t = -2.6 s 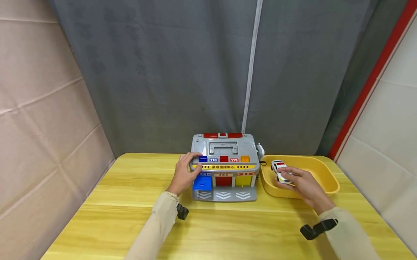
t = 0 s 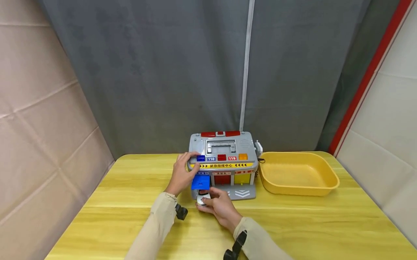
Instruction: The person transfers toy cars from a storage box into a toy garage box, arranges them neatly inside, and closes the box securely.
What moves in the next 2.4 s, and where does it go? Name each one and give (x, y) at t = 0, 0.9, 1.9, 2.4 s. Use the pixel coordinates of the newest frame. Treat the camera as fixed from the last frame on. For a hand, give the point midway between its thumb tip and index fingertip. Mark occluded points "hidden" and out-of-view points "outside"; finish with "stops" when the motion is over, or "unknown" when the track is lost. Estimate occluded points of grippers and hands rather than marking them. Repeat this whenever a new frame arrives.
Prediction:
right hand: (202, 196) (201, 190) (208, 189) unknown

